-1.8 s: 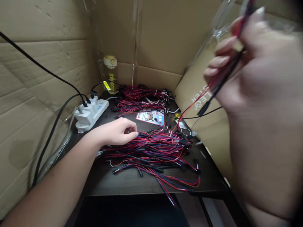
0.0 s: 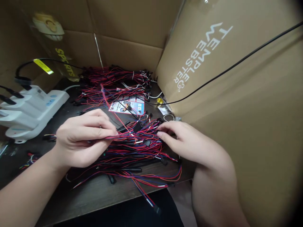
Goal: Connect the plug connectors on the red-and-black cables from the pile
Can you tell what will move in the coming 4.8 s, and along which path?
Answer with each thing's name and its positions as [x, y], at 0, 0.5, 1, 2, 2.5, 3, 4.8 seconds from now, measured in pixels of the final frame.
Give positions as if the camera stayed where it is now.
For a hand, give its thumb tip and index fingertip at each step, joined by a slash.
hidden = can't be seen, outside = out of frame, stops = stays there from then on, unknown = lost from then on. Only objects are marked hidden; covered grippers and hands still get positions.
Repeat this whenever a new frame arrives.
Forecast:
red-and-black cable harness with plug connectors: [137, 129] [146, 111] [139, 99] [134, 101] [147, 115] [151, 123] hidden
left hand: [113, 137]/[120, 141] [105, 142]/[101, 154] [105, 146]/[92, 155] [114, 145]/[125, 136] [125, 150]/[132, 145] [124, 140]/[129, 142] [112, 151]/[115, 138]
right hand: [157, 131]/[156, 131] [186, 103]/[182, 107] [180, 50]/[171, 75] [161, 49]/[162, 77] [184, 92]/[184, 110] [192, 106]/[189, 123] unknown

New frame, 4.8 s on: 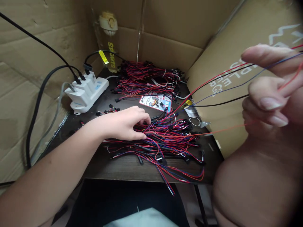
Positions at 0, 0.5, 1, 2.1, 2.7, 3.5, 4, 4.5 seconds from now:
red-and-black cable harness with plug connectors: hidden hidden [186, 97] [180, 87] [184, 88] [184, 82] [168, 84] [138, 96]
left hand: [146, 136]/[148, 126] [154, 129]/[155, 132] [144, 108]/[130, 120] [161, 137]/[161, 132] [151, 114]/[148, 120] [139, 86]/[138, 89] [123, 74]/[121, 75] [132, 77]/[131, 85]

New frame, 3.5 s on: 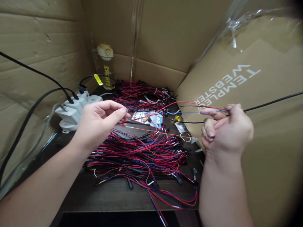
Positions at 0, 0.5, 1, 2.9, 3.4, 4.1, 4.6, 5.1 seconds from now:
red-and-black cable harness with plug connectors: [168, 107] [155, 107] [128, 118] [129, 121] [142, 127] [137, 135] [137, 129] [134, 126]
left hand: [128, 110]/[128, 112] [114, 101]/[112, 100] [122, 102]/[121, 108] [102, 102]/[105, 90] [138, 127]/[137, 137] [126, 125]/[120, 132] [124, 108]/[126, 113] [118, 103]/[122, 106]
right hand: [231, 103]/[227, 108] [209, 99]/[202, 109] [128, 135]/[132, 128] [147, 123]/[145, 124] [146, 127]/[145, 127] [152, 141]/[154, 142] [142, 145]/[145, 150] [136, 147]/[144, 146]

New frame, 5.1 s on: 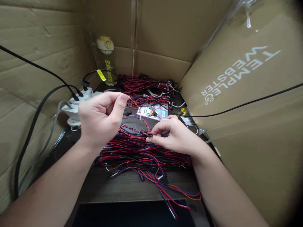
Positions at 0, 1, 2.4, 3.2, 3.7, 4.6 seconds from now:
red-and-black cable harness with plug connectors: [142, 120] [143, 104] [151, 121] [152, 117] [149, 112] [149, 109]
left hand: [126, 96]/[129, 100] [129, 101]/[129, 108] [139, 120]/[143, 124] [133, 120]/[133, 126] [107, 97]/[123, 110] [105, 122]/[111, 118]
right hand: [145, 141]/[153, 140] [156, 117]/[165, 98] [166, 108]/[156, 120] [181, 104]/[170, 113] [213, 87]/[197, 101] [208, 90]/[200, 97]

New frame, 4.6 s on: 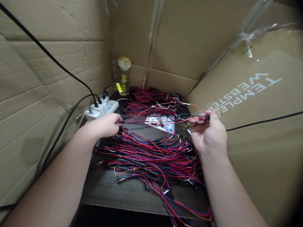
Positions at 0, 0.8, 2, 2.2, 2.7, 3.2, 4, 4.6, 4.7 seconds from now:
red-and-black cable harness with plug connectors: [159, 120] [159, 122] [145, 120] [146, 119] [146, 124] [146, 133] [138, 131] [151, 134] [150, 134]
left hand: [118, 128]/[123, 124] [125, 101]/[128, 98] [120, 99]/[123, 97] [123, 99]/[126, 98] [131, 100]/[126, 112] [132, 97]/[136, 113] [142, 114]/[138, 125] [157, 132]/[152, 133] [158, 131]/[150, 133]
right hand: [215, 108]/[207, 113] [249, 102]/[224, 118] [169, 136]/[174, 146] [171, 133]/[172, 140] [170, 132]/[168, 136] [170, 132]/[167, 131] [140, 127]/[141, 134] [157, 132]/[155, 137] [157, 132]/[156, 138]

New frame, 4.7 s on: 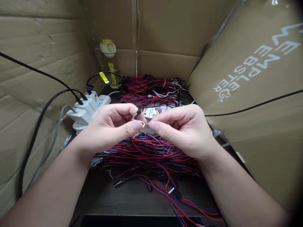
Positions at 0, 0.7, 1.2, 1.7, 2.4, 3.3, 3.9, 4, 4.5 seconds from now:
red-and-black cable harness with plug connectors: [140, 129] [136, 129] [136, 133] [137, 126] [137, 129] [139, 125] [141, 126] [140, 123] [136, 123]
left hand: [148, 125]/[140, 128] [143, 119]/[135, 129] [146, 126]/[131, 135] [145, 131]/[142, 113] [144, 140]/[139, 142] [145, 131]/[133, 137] [141, 134]/[136, 138] [144, 132]/[137, 137] [141, 125]/[133, 139]
right hand: [147, 126]/[148, 134] [142, 128]/[139, 135] [144, 132]/[142, 139] [145, 128]/[147, 136] [141, 139]/[147, 140] [147, 127]/[143, 131] [146, 132]/[149, 142] [144, 133]/[148, 141] [143, 136]/[139, 130]

